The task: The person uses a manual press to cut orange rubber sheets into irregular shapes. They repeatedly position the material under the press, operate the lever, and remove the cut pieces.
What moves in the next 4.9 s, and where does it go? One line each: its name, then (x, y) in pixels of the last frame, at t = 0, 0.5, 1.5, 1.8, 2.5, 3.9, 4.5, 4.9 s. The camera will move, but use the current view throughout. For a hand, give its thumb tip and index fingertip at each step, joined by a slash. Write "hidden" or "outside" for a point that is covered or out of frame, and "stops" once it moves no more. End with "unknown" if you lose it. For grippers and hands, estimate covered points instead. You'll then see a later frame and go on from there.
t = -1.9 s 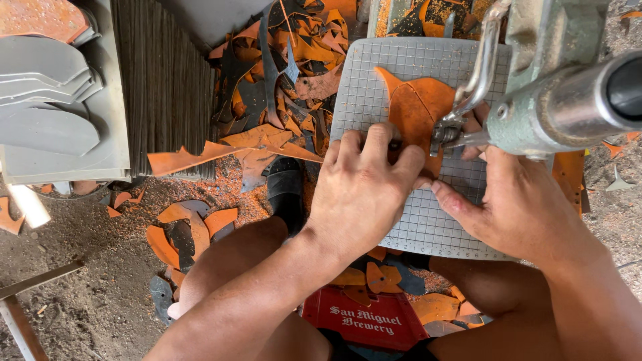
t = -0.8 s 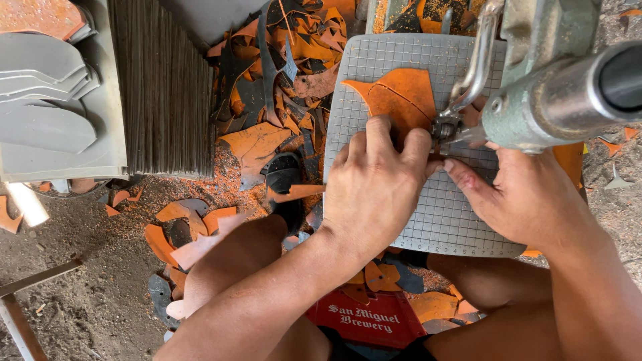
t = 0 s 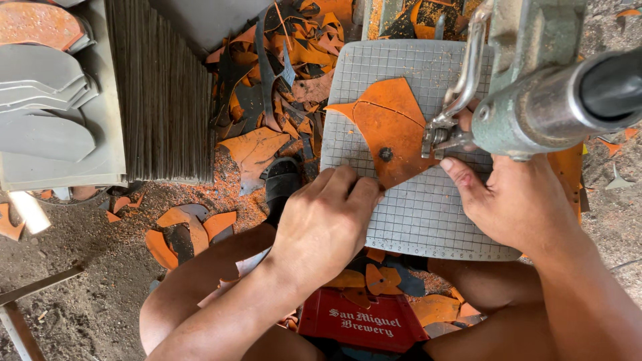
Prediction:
small orange rubber piece: (389, 130) (382, 132) (387, 157) (389, 159) (411, 159) (411, 134) (416, 118) (415, 111)
thin jagged orange rubber strip: (236, 276) (285, 298) (402, 350) (406, 325) (432, 299) (453, 278) (455, 271) (456, 262)
left hand: (362, 200)/(367, 193) (367, 202)/(368, 200) (399, 261)/(417, 211) (395, 255)/(414, 210) (413, 196)/(403, 155) (420, 177)/(401, 145) (422, 162)/(405, 131) (420, 159)/(406, 121)
right hand: (447, 165)/(458, 115) (455, 158)/(459, 118) (438, 223)/(443, 199) (420, 256)/(442, 202) (429, 237)/(440, 203) (440, 214)/(449, 176) (440, 200)/(446, 165) (443, 191)/(449, 157)

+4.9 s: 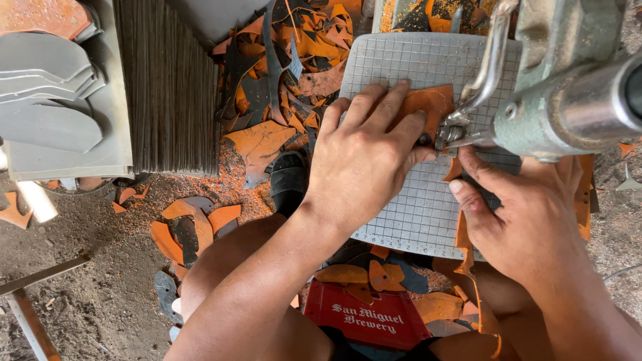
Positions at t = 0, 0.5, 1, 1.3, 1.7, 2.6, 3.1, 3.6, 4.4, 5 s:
small orange rubber piece: (426, 106) (426, 90) (427, 84) (429, 84) (425, 77) (365, 52) (303, 77) (277, 99) hidden hidden
thin jagged orange rubber strip: (466, 261) (492, 261) (507, 249) (520, 243) (511, 247) (541, 231) hidden hidden hidden hidden
left hand: (431, 156)/(418, 117) (430, 139)/(414, 100) (429, 127)/(413, 91) (423, 129)/(414, 89) (415, 118)/(404, 59) (334, 48)/(325, 72) (275, 67)/(270, 91) (254, 87)/(250, 105) (334, 220)/(315, 211) (329, 182)/(298, 195)
right hand: (453, 189)/(460, 154) (458, 168)/(463, 147) (472, 150)/(495, 142) (485, 154)/(511, 143) (475, 149)/(495, 133) (511, 121)/(525, 114) (420, 181)/(428, 176) (375, 234)/(381, 231) stops

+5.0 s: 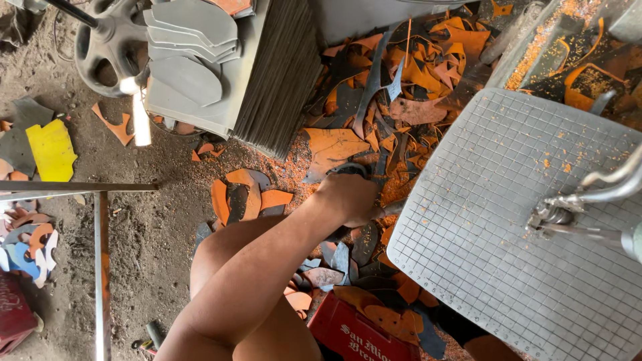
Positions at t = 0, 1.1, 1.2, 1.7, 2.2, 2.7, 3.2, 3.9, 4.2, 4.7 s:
long orange rubber sheet: hidden outside (594, 352) (562, 332) (536, 353) (480, 305) (396, 250) (380, 174) (379, 171) (388, 155)
left hand: (392, 216)/(356, 214) (369, 206)/(357, 188) (378, 215)/(361, 201) (419, 278)/(407, 250) (443, 282)/(471, 249) outside/(472, 257) (433, 303)/(462, 232) (447, 237)/(475, 190) (448, 230)/(472, 187) (449, 221)/(480, 178)
right hand: (413, 283)/(419, 283) (427, 284)/(432, 284) (426, 285)/(431, 285) (421, 290)/(426, 290) (415, 292)/(420, 292) (410, 307)/(415, 304) (539, 299)/(551, 272) (526, 252)/(545, 245) (523, 250)/(543, 245) (525, 249)/(548, 247)

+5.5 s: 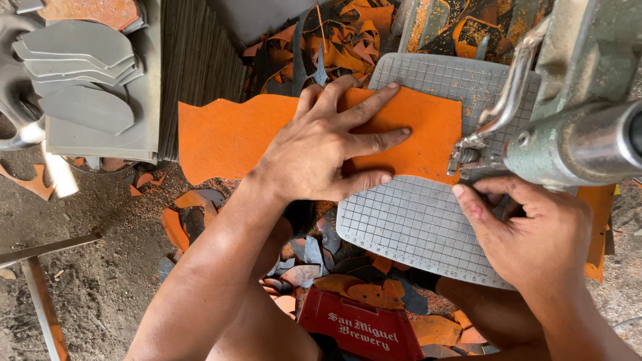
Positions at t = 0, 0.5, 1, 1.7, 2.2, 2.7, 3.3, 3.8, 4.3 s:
long orange rubber sheet: (313, 138) (307, 177) (315, 203) (332, 218) (341, 237) (348, 246) (356, 242) (419, 297) (461, 312)
left hand: (389, 184)/(403, 135) (395, 199)/(397, 153) (409, 211)/(399, 165) (419, 213)/(400, 169) (434, 215)/(408, 176) (439, 215)/(410, 178) (443, 206)/(413, 167) (408, 272)/(396, 212) (408, 309)/(431, 247)
right hand: (459, 190)/(475, 189) (468, 188)/(483, 186) (468, 185)/(485, 175) (474, 183)/(486, 168) (479, 184)/(492, 167) (479, 185)/(493, 168) (479, 184)/(490, 166) (465, 238)/(489, 188) (461, 277)/(456, 229)

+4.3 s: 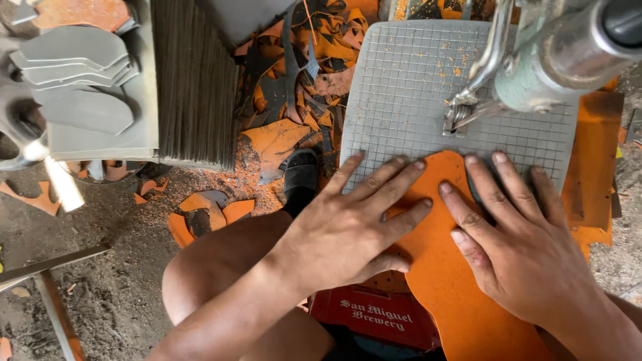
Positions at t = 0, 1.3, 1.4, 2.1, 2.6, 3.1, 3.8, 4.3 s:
long orange rubber sheet: (456, 266) (453, 216) (452, 216) (464, 205) (469, 198) (476, 196) (489, 185) (503, 180)
left hand: (404, 267)/(422, 205) (422, 233)/(412, 162) (423, 234)/(413, 162) (442, 227)/(422, 160) (447, 220)/(424, 154) (448, 213)/(426, 148) (452, 211)/(426, 141) (456, 203)/(427, 135)
right hand: (455, 234)/(447, 189) (433, 268)/(462, 181) (435, 269)/(462, 180) (447, 256)/(470, 173) (453, 247)/(471, 166) (457, 239)/(474, 159) (461, 236)/(476, 152) (472, 226)/(477, 139)

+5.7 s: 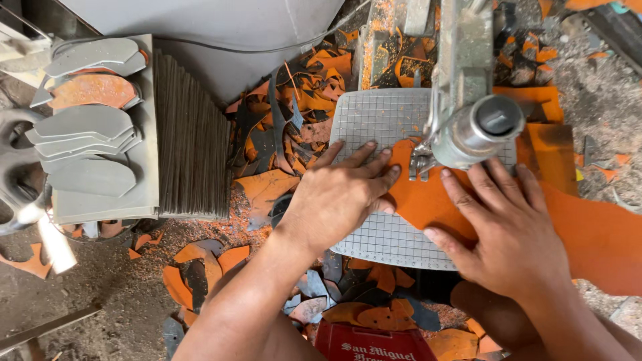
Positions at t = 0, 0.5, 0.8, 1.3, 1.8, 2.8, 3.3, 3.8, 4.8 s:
long orange rubber sheet: (512, 213) (511, 197) (504, 188) (500, 180) (504, 158) (494, 117) (484, 101) (458, 94) (450, 88)
left hand: (387, 210)/(394, 172) (391, 201)/(396, 161) (391, 196)/(395, 153) (393, 191)/(393, 146) (398, 186)/(391, 141) (404, 181)/(381, 140) (398, 179)/(376, 141) (386, 180)/(371, 149) (392, 173)/(371, 148)
right hand: (430, 232)/(452, 172) (427, 223)/(448, 161) (431, 218)/(455, 166) (439, 214)/(463, 171) (446, 209)/(468, 167) (455, 176)/(472, 156) (458, 163)/(473, 136) (469, 155)/(485, 128) (467, 153)/(484, 125)

